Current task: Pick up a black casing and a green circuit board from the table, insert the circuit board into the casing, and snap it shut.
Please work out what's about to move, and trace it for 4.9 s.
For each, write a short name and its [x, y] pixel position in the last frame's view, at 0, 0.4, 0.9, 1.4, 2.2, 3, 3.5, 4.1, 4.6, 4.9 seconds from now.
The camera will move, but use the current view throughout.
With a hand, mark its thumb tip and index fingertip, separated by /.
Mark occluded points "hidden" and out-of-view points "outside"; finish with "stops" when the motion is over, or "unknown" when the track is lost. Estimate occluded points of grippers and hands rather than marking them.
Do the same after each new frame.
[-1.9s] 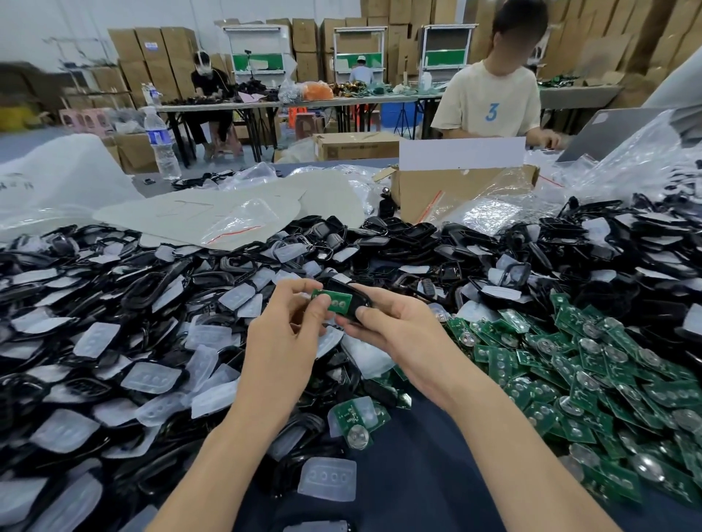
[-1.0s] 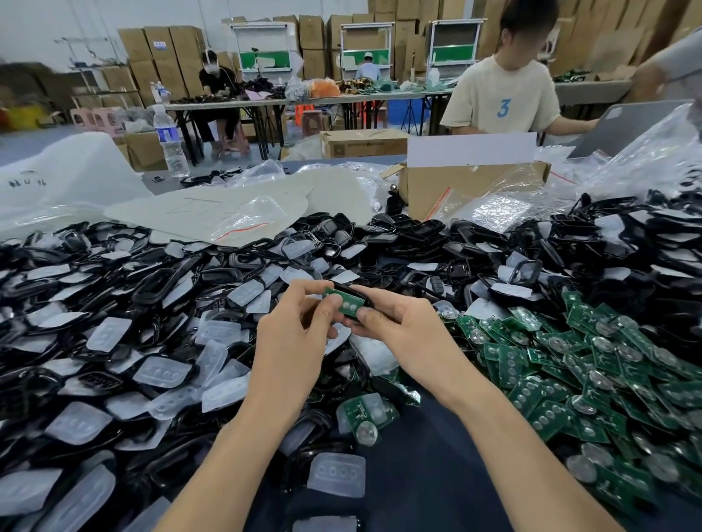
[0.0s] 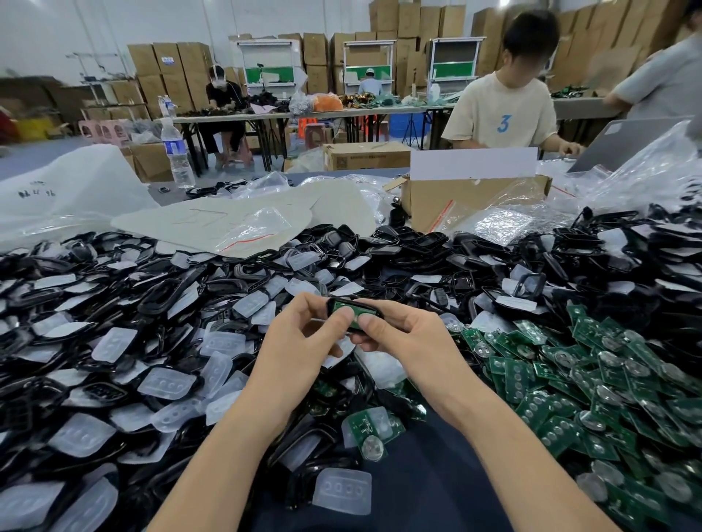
green circuit board: [355, 314] [355, 318] [363, 313] [394, 344] [378, 341] [391, 323] [394, 322] [384, 332] stops
black casing half: [354, 310] [355, 314] [363, 315] [394, 345] [375, 341] [391, 321] [394, 320] [383, 329] stops
black casing half with translucent button pad: outside outside outside outside [342, 323] [346, 325] [345, 323] [327, 322] [334, 315] [331, 315]
left hand: [351, 307]/[338, 322] [351, 310]/[337, 324] [331, 390]/[317, 409] outside/[318, 525] [337, 321]/[334, 334] [344, 335]/[346, 322] [326, 332]/[339, 305] [328, 319]/[336, 317] [308, 307]/[335, 310] [306, 310]/[332, 318]
right hand: [361, 319]/[351, 302] [363, 317]/[351, 304] [365, 297]/[349, 299] [393, 321]/[373, 323] [373, 299]/[349, 313] [364, 312]/[358, 312] [364, 314]/[359, 316] [349, 319]/[350, 326] stops

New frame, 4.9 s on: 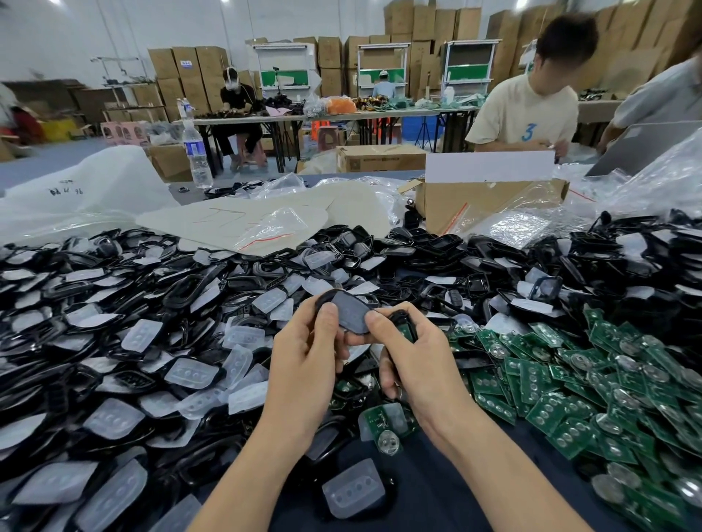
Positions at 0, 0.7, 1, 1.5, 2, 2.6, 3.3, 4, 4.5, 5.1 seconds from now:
green circuit board: [403, 327] [400, 345] [391, 333] [397, 318] [390, 326] [388, 312] [397, 314] [387, 330] [379, 330] hidden
black casing half: [403, 325] [400, 345] [390, 333] [391, 321] [389, 327] [388, 316] [397, 314] [388, 330] [379, 330] [381, 320]
black casing half with translucent button pad: [349, 312] [326, 306] [328, 305] [331, 300] [351, 313] [348, 312] [348, 309] [360, 320] [361, 319] [371, 317]
left hand: [327, 305]/[352, 313] [334, 306]/[337, 313] [334, 307]/[334, 312] [330, 307]/[326, 285] [346, 319]/[341, 284] [344, 314]/[343, 287] [346, 313]/[354, 301] [360, 326]/[357, 291] [355, 336]/[355, 299] [363, 336]/[376, 299]
right hand: [368, 313]/[372, 325] [389, 300]/[369, 312] [378, 323]/[364, 310] [368, 316]/[378, 347] [364, 330]/[352, 324] [376, 314]/[361, 319] [378, 316]/[380, 325] [373, 331]/[360, 329] [362, 332]/[347, 331] [370, 319]/[354, 322]

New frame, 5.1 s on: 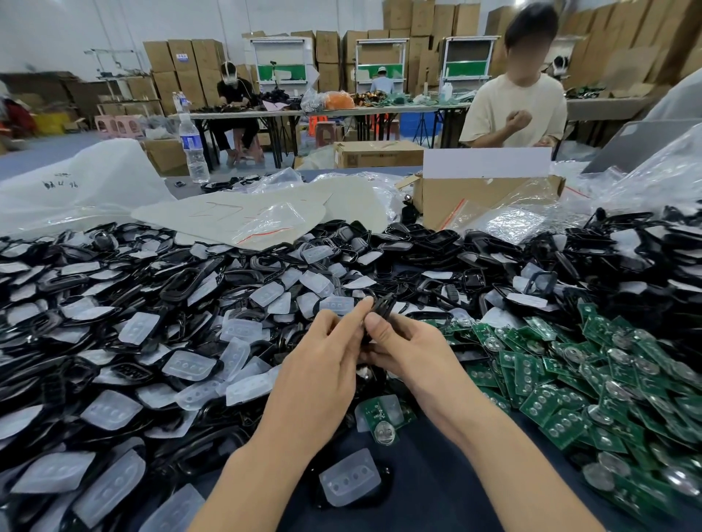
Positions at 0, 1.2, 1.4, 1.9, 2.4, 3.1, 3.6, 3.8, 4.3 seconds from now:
black casing half: [378, 314] [385, 303] [382, 308] [381, 308] [356, 306] [363, 309] [370, 310] [368, 311] [366, 314]
black casing half with translucent button pad: [369, 310] [383, 305] [382, 311] [381, 310] [356, 307] [363, 310] [370, 311] [368, 313] [366, 315]
left hand: [361, 329]/[374, 293] [357, 308]/[367, 331] [351, 313]/[366, 332] [356, 315]/[358, 311] [332, 316]/[349, 304] [349, 320]/[359, 301] [376, 320]/[369, 296] [376, 321]/[370, 297] [360, 324]/[368, 308]
right hand: [367, 312]/[352, 315] [384, 298]/[357, 303] [375, 314]/[354, 298] [380, 308]/[376, 295] [384, 297]/[349, 292] [386, 297]/[355, 285] [390, 297]/[346, 300] [384, 298]/[352, 299] [380, 303]/[350, 303]

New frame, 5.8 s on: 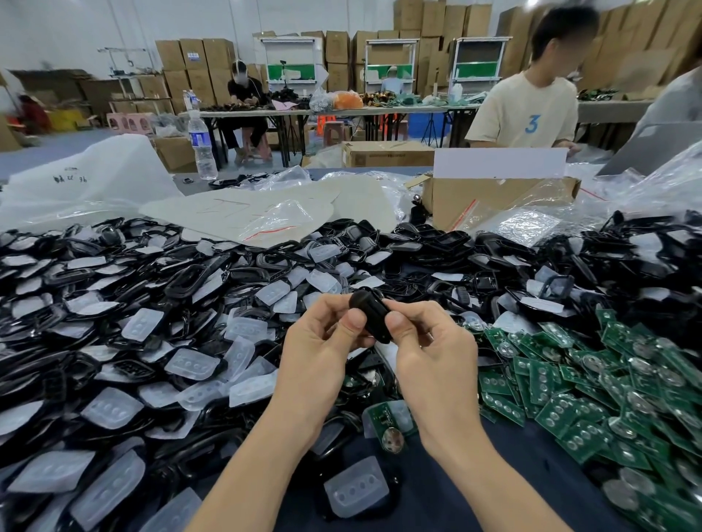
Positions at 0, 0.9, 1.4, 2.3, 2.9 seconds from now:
left hand: [362, 311]/[370, 308] [348, 292]/[361, 302] [352, 319]/[368, 301] [355, 318]/[382, 304] [365, 314]/[375, 308]
right hand: [387, 314]/[378, 308] [383, 313]/[381, 299] [400, 297]/[354, 294] [402, 301]/[364, 288] [388, 309]/[388, 304]

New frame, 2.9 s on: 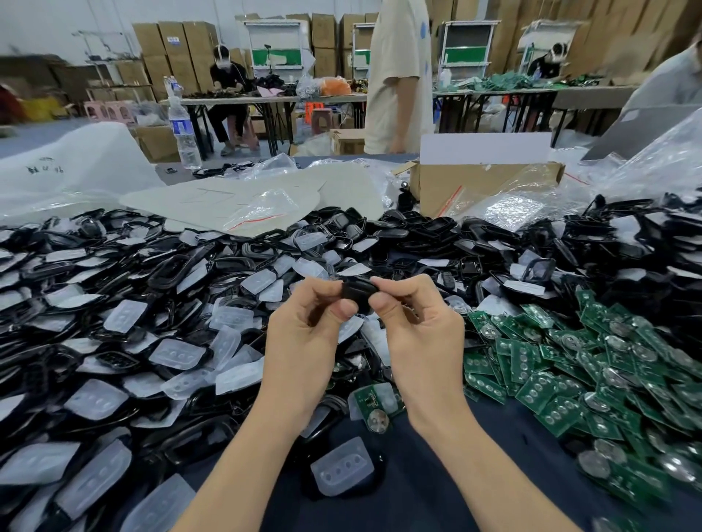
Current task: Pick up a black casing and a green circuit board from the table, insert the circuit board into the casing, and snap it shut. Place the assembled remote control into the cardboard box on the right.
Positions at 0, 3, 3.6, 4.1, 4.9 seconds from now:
left hand: [348, 298]/[357, 292] [505, 357]/[527, 347] [323, 315]/[325, 305] [303, 314]/[310, 302] [293, 306]/[304, 291]
right hand: [370, 292]/[369, 287] [589, 267]/[578, 244] [415, 273]/[406, 254] [385, 300]/[375, 283] [350, 304]/[340, 294]

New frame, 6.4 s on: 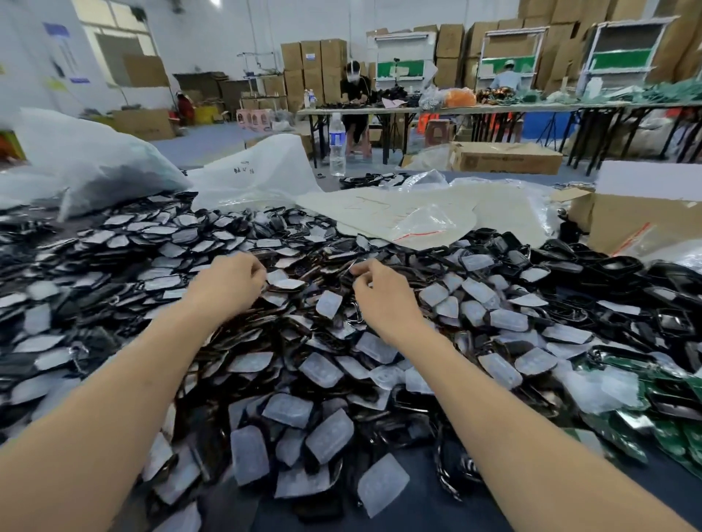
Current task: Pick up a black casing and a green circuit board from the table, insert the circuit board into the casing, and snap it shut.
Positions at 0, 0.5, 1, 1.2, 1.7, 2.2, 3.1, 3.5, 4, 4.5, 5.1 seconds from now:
black casing half with translucent button pad: hidden hidden hidden hidden [300, 230] [499, 320] [573, 350] [581, 355] [594, 359] [567, 349] [552, 348]
left hand: [259, 266]/[262, 275] [265, 261]/[269, 265] [266, 263]/[260, 275] [269, 268]/[268, 272] [280, 226]/[281, 228] [491, 309]/[496, 307] [566, 341]/[586, 343] [564, 350]/[601, 338] [563, 355]/[597, 336] [542, 341]/[572, 327] [538, 342]/[551, 336]
right hand: [362, 274]/[352, 270] [335, 272]/[327, 270] [315, 261]/[306, 258] [325, 261]/[316, 259] [348, 237]/[339, 237] [521, 313]/[505, 302] [564, 339]/[563, 330] [563, 345]/[568, 339] [569, 353]/[575, 342] [579, 341]/[574, 329] [590, 343]/[579, 329]

